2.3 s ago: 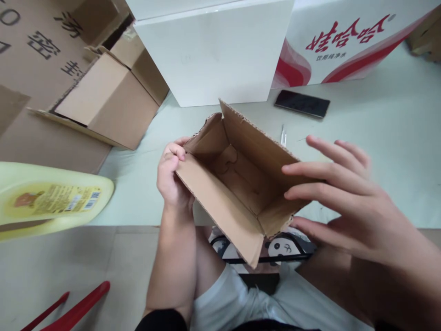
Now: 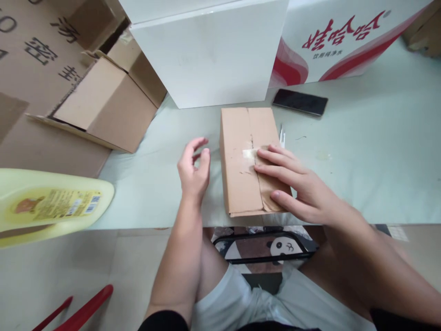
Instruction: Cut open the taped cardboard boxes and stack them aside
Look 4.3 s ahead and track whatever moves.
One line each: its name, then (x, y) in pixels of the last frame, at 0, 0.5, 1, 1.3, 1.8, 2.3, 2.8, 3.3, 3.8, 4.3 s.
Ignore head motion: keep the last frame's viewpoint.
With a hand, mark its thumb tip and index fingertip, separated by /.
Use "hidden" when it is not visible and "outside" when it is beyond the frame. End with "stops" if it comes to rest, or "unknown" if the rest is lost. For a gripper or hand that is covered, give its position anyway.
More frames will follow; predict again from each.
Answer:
small brown cardboard box: (252, 161) (243, 161) (251, 159) (253, 159) (255, 159) (261, 158) (261, 158) (261, 158) (262, 160) (244, 149)
white utility knife: (282, 137) (282, 137) (283, 146) (298, 146) (297, 146) (293, 148) hidden hidden hidden hidden
left hand: (212, 152)/(213, 148) (219, 166)/(230, 148) (224, 165)/(235, 147) (228, 166)/(239, 147) (231, 168)/(239, 147) (247, 169)/(248, 150) (247, 170)/(250, 150) (248, 169)/(250, 150) (250, 168)/(251, 150) (221, 154)/(223, 139)
right hand: (270, 194)/(252, 168) (288, 160)/(288, 145) (280, 162)/(279, 160) (301, 153)/(296, 145) unknown

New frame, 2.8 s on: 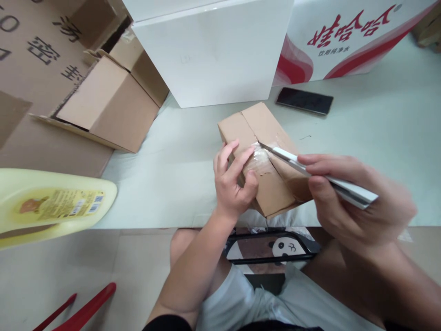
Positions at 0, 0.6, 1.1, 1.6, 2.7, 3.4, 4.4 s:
small brown cardboard box: (265, 158) (265, 159) (267, 160) (248, 149) (236, 148) (241, 148) (241, 141)
left hand: (252, 170)/(254, 150) (252, 170)/(254, 150) (254, 169)/(256, 150) (224, 154)/(227, 139) (193, 159)/(196, 161) (175, 159)/(198, 157) (210, 171)/(204, 147)
right hand: (303, 180)/(301, 173) (304, 172)/(299, 167) (308, 179)/(296, 180) (420, 140)/(391, 121) unknown

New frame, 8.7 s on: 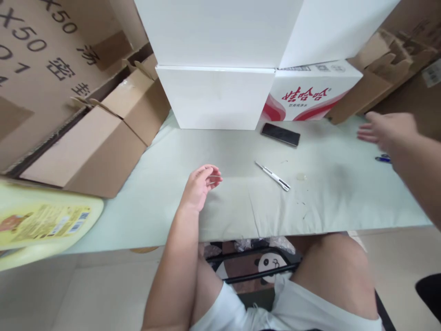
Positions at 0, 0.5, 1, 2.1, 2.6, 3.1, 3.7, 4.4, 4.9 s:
brown cardboard box with tabbed flaps: (86, 154) (86, 154) (78, 169) (125, 179) (83, 202) stops
brown cardboard box with clear tape: (138, 103) (138, 103) (138, 103) (138, 103) (137, 116) (126, 157) (132, 154) (177, 160) (176, 159)
left hand: (215, 168)/(215, 171) (188, 172)/(190, 176) (176, 176)/(176, 167) (49, 318)/(87, 322) (46, 294)/(96, 285) outside/(56, 325) (41, 309)/(102, 286) (27, 312)/(82, 274) (115, 168)/(115, 161)
right hand: (361, 118)/(368, 119) (214, 174)/(211, 168) (66, 163)/(18, 159) (147, 132)/(127, 135) (121, 127)/(115, 128) (121, 188)/(117, 188) (139, 194)/(131, 187) (215, 150)/(231, 142) (255, 167)/(276, 132)

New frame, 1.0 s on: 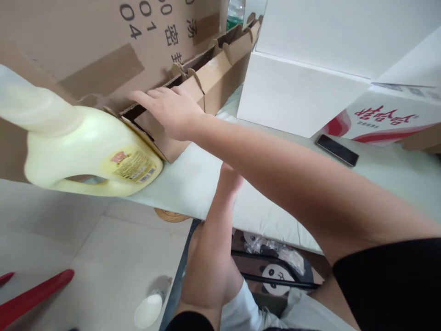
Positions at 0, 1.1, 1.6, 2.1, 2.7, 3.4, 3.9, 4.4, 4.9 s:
brown cardboard box with tabbed flaps: (165, 124) (237, 141) (224, 148) (224, 148) (224, 148) (224, 148) (224, 148) (320, 119) (299, 115)
brown cardboard box with clear tape: (212, 81) (212, 81) (203, 93) (197, 126) (203, 125) (241, 142) (243, 140) (254, 147) (302, 162)
left hand: (249, 155)/(244, 148) (214, 234)/(234, 250) (195, 215)/(217, 224) (177, 233)/(200, 244) (201, 225)/(218, 227) (192, 223)/(206, 211) (201, 131)/(197, 126) (226, 126)/(220, 129) (261, 142)/(252, 133)
right hand: (167, 114)/(133, 100) (250, 105)/(228, 104) (207, 97)/(197, 96) (221, 149)/(210, 149) (225, 161)/(214, 153) (309, 140)/(311, 138) (321, 170)/(360, 141) (308, 151)/(338, 124) (374, 177)/(366, 151)

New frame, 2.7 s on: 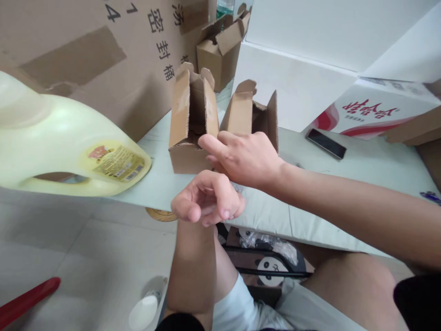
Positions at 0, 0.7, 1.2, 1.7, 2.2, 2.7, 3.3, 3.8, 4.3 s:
brown cardboard box with tabbed flaps: (252, 120) (252, 120) (252, 120) (303, 111) (295, 108) stops
brown cardboard box with clear tape: (193, 120) (233, 137) (234, 135) (246, 142) (293, 155) (296, 163) (297, 165) (321, 169) (326, 166)
left hand: (187, 220)/(207, 222) (176, 218)/(194, 205) (190, 125)/(186, 120) (216, 119)/(210, 123) (252, 135)/(244, 127) (272, 129)/(265, 125) (273, 139)/(276, 153) (287, 163)/(283, 168) unknown
right hand: (216, 154)/(204, 147) (299, 132)/(302, 131) (312, 163)/(347, 133) (299, 144)/(327, 117) (361, 167)/(354, 142) (355, 178)/(333, 177) (329, 196)/(333, 157) outside/(413, 171) (407, 195)/(348, 175)

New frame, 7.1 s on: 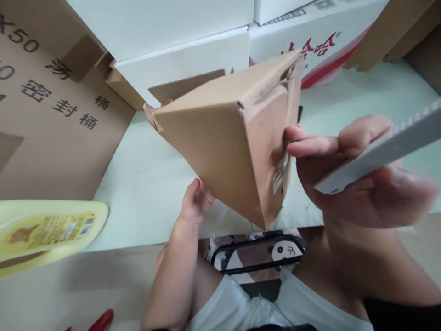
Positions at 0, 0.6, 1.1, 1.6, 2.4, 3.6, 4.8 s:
white utility knife: (386, 150) (310, 134) (255, 190) (247, 134) (283, 157) (279, 164) hidden
brown cardboard box with clear tape: (238, 138) (248, 173) (237, 170) (238, 174) (243, 178) (243, 177) (244, 181)
left hand: (198, 176)/(218, 176) (261, 210)/(253, 227) (186, 270)/(231, 268) (206, 183)/(209, 173) (201, 181)/(208, 169) (205, 179)/(209, 169) (217, 203)/(201, 185)
right hand: (373, 171)/(346, 168) (305, 169)/(282, 169) (260, 198)/(252, 205) (252, 163)/(257, 152) (275, 160)/(287, 155) (274, 169)/(276, 165) unknown

